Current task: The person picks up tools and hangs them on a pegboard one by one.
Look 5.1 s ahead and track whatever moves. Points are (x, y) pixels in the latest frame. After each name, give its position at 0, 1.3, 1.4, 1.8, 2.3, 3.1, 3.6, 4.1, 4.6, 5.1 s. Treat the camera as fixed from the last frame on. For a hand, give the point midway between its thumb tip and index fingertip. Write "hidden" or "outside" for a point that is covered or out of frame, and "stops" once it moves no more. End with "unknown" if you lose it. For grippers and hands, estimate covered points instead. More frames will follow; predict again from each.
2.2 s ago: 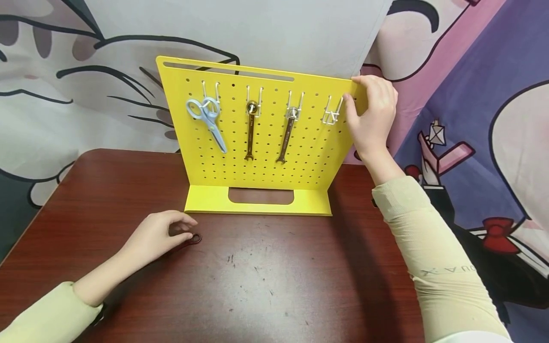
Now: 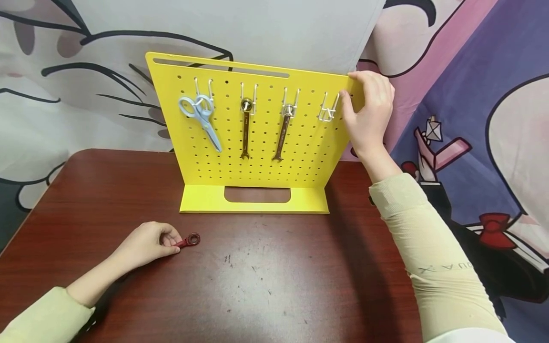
dark red combination wrench: (178, 245) (213, 203) (219, 201) (242, 189) (273, 174) (314, 153) (317, 149) (317, 143) (317, 139) hidden
left hand: (178, 250) (217, 195) (222, 192) (245, 178) (275, 162) (320, 138) (324, 130) (323, 127) (321, 125) unknown

